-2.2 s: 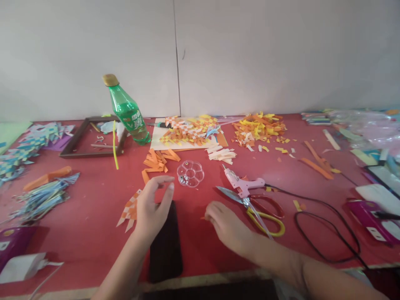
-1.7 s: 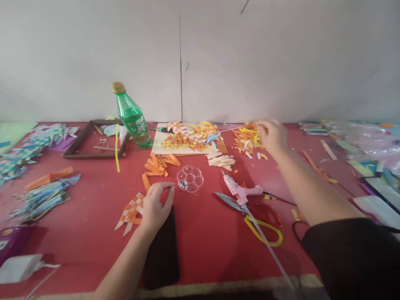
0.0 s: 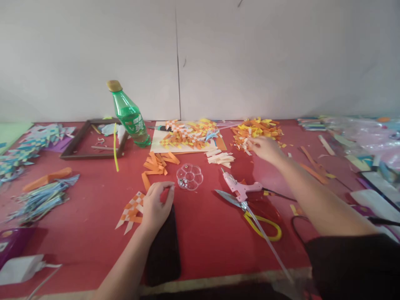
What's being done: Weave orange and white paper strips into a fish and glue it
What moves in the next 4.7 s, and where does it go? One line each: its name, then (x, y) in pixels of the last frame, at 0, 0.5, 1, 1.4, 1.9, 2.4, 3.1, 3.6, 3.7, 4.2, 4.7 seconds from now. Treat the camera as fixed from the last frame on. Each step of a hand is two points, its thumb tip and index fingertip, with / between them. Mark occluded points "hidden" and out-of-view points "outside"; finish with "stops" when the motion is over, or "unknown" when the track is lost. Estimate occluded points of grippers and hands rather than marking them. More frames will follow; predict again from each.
pink hot glue gun: (238, 187) (238, 189) (250, 180) stops
orange paper strip: (174, 158) (174, 158) (174, 158) (174, 158) (174, 158) (174, 158) (174, 158) (172, 156) (173, 155) (186, 183) (202, 205)
left hand: (170, 187)/(173, 186) (171, 187)/(174, 186) (171, 187)/(173, 185) (172, 187)/(173, 186) (171, 187)/(172, 185) (171, 188)/(174, 186) (172, 188)/(174, 186) (173, 189)/(175, 186) (173, 189)/(176, 186) (180, 194)/(172, 178) (197, 204)/(203, 202)
right hand: (246, 144)/(246, 139) (260, 187)/(244, 179) (261, 171)/(253, 174) (254, 159)/(242, 158) (217, 157)/(210, 156) (214, 155)/(208, 154) (183, 158)/(183, 152) (173, 158)/(173, 152) (174, 155)/(174, 150) (188, 191)/(182, 180) (205, 206)/(203, 204)

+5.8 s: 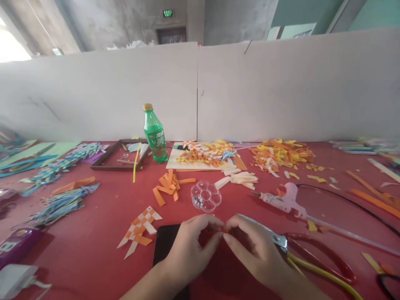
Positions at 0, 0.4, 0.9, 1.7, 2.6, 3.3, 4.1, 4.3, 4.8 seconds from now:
orange paper strip: (223, 230) (225, 230) (225, 230) (217, 226) (218, 233) (204, 214) (200, 215) (197, 225) (189, 219)
white paper strip: hidden hidden hidden hidden (227, 168) (227, 192) (229, 247) stops
white paper strip: hidden hidden hidden hidden hidden hidden hidden (222, 174) (212, 235)
left hand: (217, 234)/(223, 231) (218, 235)/(222, 235) (216, 235)/(221, 237) (214, 224)/(213, 233) (216, 225)/(215, 235) (203, 213)/(203, 221) (200, 208)/(197, 217) (201, 210)/(196, 215) (191, 201)/(188, 206)
right hand: (227, 234)/(228, 238) (229, 232)/(230, 240) (231, 233)/(230, 240) (234, 224)/(227, 227) (224, 169)/(222, 165) (223, 188)/(220, 183) (217, 182)/(216, 181) (224, 177)/(218, 175) (216, 224)/(213, 225)

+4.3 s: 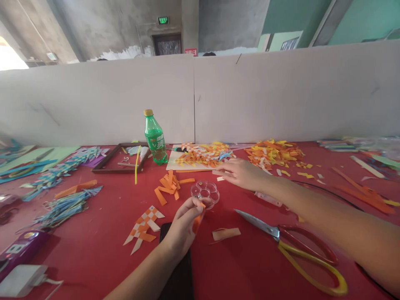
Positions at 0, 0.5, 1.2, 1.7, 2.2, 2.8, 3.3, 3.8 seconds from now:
orange paper strip: (199, 216) (191, 210) (203, 207) (222, 232) (223, 223) (222, 222) (227, 226) (225, 230)
white paper strip: (219, 172) (212, 226) (221, 228) stops
left hand: (202, 205)/(197, 210) (193, 197)/(190, 202) (204, 202)/(203, 207) (220, 224)/(218, 224) (225, 227)/(218, 229) (220, 220)/(217, 220) (225, 226)/(219, 229) (231, 244)/(226, 232)
right hand: (221, 176)/(216, 174) (216, 219)/(213, 220) (209, 194)/(207, 196) (223, 231)/(219, 232) (227, 222)/(224, 219) (226, 223)/(225, 211) (229, 223)/(224, 220) (233, 215)/(223, 211)

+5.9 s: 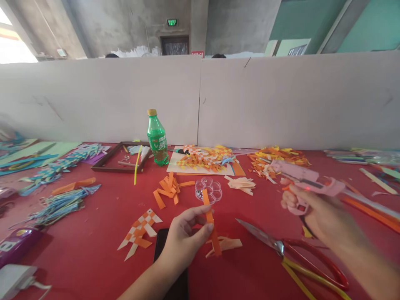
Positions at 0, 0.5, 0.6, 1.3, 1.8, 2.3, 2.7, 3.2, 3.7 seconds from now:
pink hot glue gun: (303, 179) (284, 215) (281, 221) (270, 256) (263, 256) (263, 256) (263, 257) stops
orange paper strip: (211, 222) (207, 218) (208, 219) (209, 214) (212, 209) (213, 210) stops
left hand: (216, 225)/(211, 209) (212, 221)/(206, 204) (214, 223)/(206, 204) (209, 227)/(211, 207) (209, 230)/(216, 211) (209, 231)/(217, 213) (210, 231)/(219, 215) stops

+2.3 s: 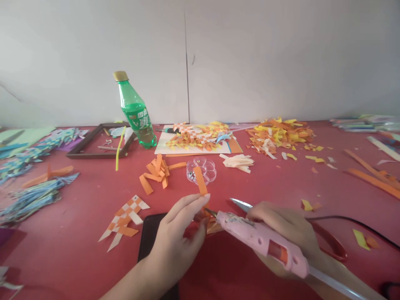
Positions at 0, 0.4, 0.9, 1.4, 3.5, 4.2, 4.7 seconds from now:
pink hot glue gun: (260, 239) (261, 239) (262, 240) (263, 241) (258, 177) stops
orange paper strip: (204, 193) (205, 193) (205, 193) (206, 194) (188, 184) (193, 193) (195, 197)
white paper strip: (214, 222) (214, 222) (214, 222) (214, 222) (214, 222) (215, 223) (216, 209)
left hand: (199, 216)/(208, 197) (201, 217)/(210, 199) (200, 217)/(209, 199) (201, 217)/(211, 200) (193, 203)/(187, 179) (197, 207)/(193, 182) (197, 209)/(195, 185)

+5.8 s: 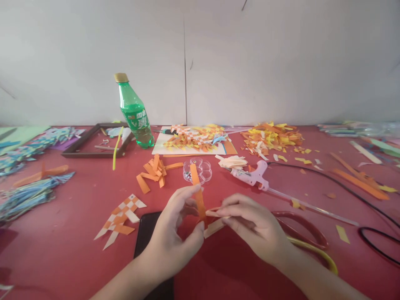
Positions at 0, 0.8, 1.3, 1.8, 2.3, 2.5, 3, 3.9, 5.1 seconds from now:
orange paper strip: (199, 198) (203, 208) (200, 206) (201, 207) (201, 204) (201, 204) (211, 212) (212, 219) (212, 223)
white paper strip: (217, 213) (212, 247) (220, 242) (219, 240) (213, 229) (213, 226) (216, 224) stops
left hand: (202, 222)/(200, 189) (214, 230)/(207, 197) (211, 224)/(203, 193) (211, 225)/(204, 193) (212, 225)/(202, 191) (206, 219)/(202, 190) (208, 231)/(215, 206) (212, 232)/(217, 205) (211, 222)/(199, 193)
right hand: (226, 217)/(215, 215) (210, 236)/(209, 201) (215, 225)/(216, 209) (214, 227)/(216, 232) (213, 226)/(214, 225) (215, 219)/(217, 224) (218, 224)/(222, 208) stops

